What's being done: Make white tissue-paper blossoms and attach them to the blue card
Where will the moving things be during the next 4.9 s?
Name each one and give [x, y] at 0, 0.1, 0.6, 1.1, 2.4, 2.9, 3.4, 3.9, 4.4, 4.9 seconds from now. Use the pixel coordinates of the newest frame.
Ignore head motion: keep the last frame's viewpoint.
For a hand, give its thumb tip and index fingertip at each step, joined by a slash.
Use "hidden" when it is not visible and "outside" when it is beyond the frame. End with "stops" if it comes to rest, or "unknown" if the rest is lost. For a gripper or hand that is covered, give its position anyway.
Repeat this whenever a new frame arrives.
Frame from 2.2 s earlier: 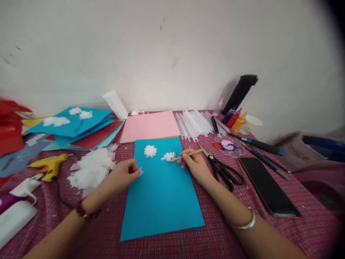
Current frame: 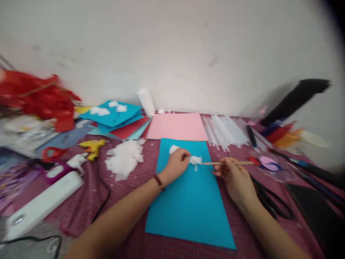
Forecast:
thin wooden stick: [226, 163] [222, 163] [218, 164] [218, 164] [218, 164] [218, 166] [216, 164] [217, 163] [215, 165] [209, 175]
small white tissue square: hidden hidden hidden hidden [144, 154] [165, 143] [187, 160] [192, 163] [192, 162] [195, 164]
left hand: [185, 157]/[190, 157] [187, 160]/[190, 160] [131, 157]/[133, 155] [145, 154]/[146, 150] [140, 150]/[143, 150] [165, 142]/[162, 144] [186, 157]/[184, 159] [190, 161]/[191, 162] [188, 161]/[190, 161] [187, 159]/[191, 160]
right hand: [223, 159]/[220, 162] [221, 158]/[218, 161] [215, 160]/[211, 163] [215, 161]/[211, 164] [215, 160]/[211, 164] [213, 162]/[212, 166] [211, 160]/[209, 162] [216, 159]/[213, 161] [210, 162]/[208, 164] [205, 173]/[200, 173]

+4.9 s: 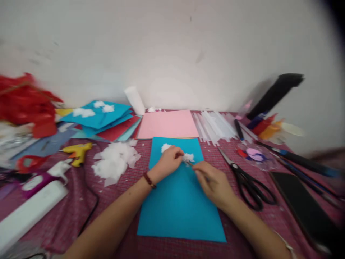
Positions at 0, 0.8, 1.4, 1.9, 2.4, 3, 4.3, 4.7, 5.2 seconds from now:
thin wooden stick: [201, 171] [209, 159] [211, 159] [207, 156] [209, 155] [210, 157] [213, 159] [205, 161] [208, 158]
small white tissue square: hidden [135, 156] [155, 148] [178, 159] [189, 162] [189, 159] hidden hidden hidden
small white tissue square: hidden hidden hidden hidden hidden hidden [131, 161] [158, 160] [179, 160]
left hand: [179, 157]/[183, 158] [133, 157]/[136, 156] [153, 146]/[151, 149] [175, 157]/[174, 160] [185, 161]/[185, 164] [185, 157]/[186, 157] [128, 162]/[130, 164] [160, 158]/[157, 160] [178, 158]/[178, 160]
right hand: [197, 170]/[192, 170] [205, 156]/[202, 160] [208, 153]/[206, 159] [204, 153]/[202, 157] [204, 152]/[202, 155] [207, 154]/[205, 157] [210, 155]/[207, 158] [204, 158]/[203, 162] [203, 155]/[202, 158]

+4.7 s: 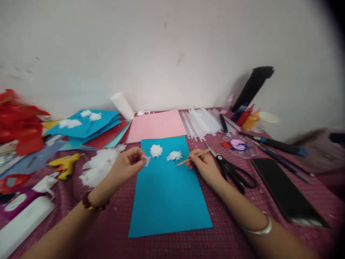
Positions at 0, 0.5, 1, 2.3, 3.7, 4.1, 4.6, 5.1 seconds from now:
small white tissue square: [147, 161] [169, 159] [176, 157] hidden hidden hidden hidden hidden
small white tissue square: hidden hidden hidden hidden [134, 165] [136, 165] [134, 163] [165, 156]
left hand: [148, 159]/[146, 161] [168, 157]/[169, 160] [173, 158]/[174, 156] [153, 166]/[157, 165] [127, 163]/[130, 163] [132, 162]/[130, 164] [138, 160]/[132, 164] [162, 154]/[156, 156]

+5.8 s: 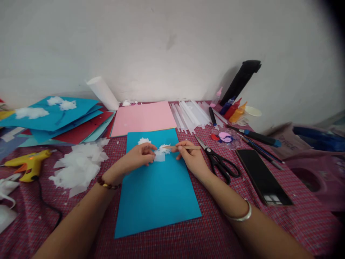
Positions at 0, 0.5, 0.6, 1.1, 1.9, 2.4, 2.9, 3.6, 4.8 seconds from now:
thin wooden stick: [182, 147] [187, 148] [186, 150] [177, 159] [184, 149] [187, 148] [183, 149] [184, 144] [190, 147]
small white tissue square: hidden hidden hidden hidden hidden [111, 134] [155, 149] [164, 153] hidden
left hand: [155, 158]/[157, 152] [157, 153]/[158, 154] [157, 153]/[159, 154] [155, 149]/[156, 149] [108, 143]/[109, 143] [111, 132]/[109, 135] [156, 151]/[153, 150] [160, 155]/[159, 154] [154, 152]/[158, 154]
right hand: [178, 146]/[176, 147] [183, 145]/[182, 148] [181, 147]/[180, 150] [173, 159]/[167, 161] [180, 145]/[179, 150] [183, 144]/[182, 149] [180, 147]/[180, 151] [182, 141]/[182, 145] [187, 144]/[185, 148]

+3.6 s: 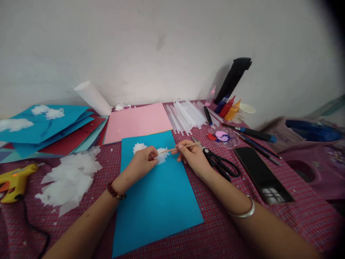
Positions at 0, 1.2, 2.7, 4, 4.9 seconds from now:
thin wooden stick: [181, 147] [187, 149] [180, 147] [174, 172] [184, 151]
small white tissue square: hidden hidden [158, 167] [161, 156] hidden
left hand: [157, 161]/[156, 159] [151, 158]/[154, 160] [159, 165]/[160, 164] [156, 150]/[156, 153] [63, 149]/[63, 160]
right hand: [179, 145]/[179, 149] [184, 147]/[182, 152] [177, 143]/[177, 148] [168, 168]/[167, 172] [180, 147]/[179, 153]

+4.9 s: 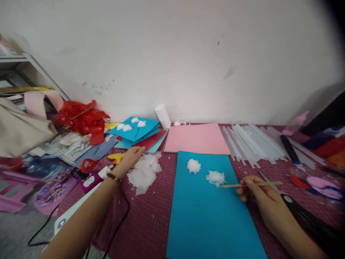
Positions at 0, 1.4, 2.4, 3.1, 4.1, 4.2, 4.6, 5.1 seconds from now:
thin wooden stick: [251, 185] [245, 186] [252, 188] [234, 206] [249, 188] [250, 188] [252, 187] [244, 180]
small white tissue square: hidden [211, 174] [215, 183] [220, 181] hidden hidden hidden hidden
small white tissue square: hidden hidden hidden hidden hidden hidden [156, 165] [216, 194]
left hand: [146, 148]/[144, 155] [212, 175]/[210, 168] [212, 179]/[212, 176] [211, 175]/[211, 176] [149, 171]/[143, 167] [149, 169]/[146, 166] [156, 167]/[153, 169] [219, 193]/[218, 197]
right hand: [245, 178]/[241, 184] [240, 180]/[239, 187] [244, 181]/[244, 188] [228, 199]/[223, 202] [246, 181]/[239, 185] [246, 181]/[240, 186] [246, 180]/[240, 185] [243, 172]/[239, 178]

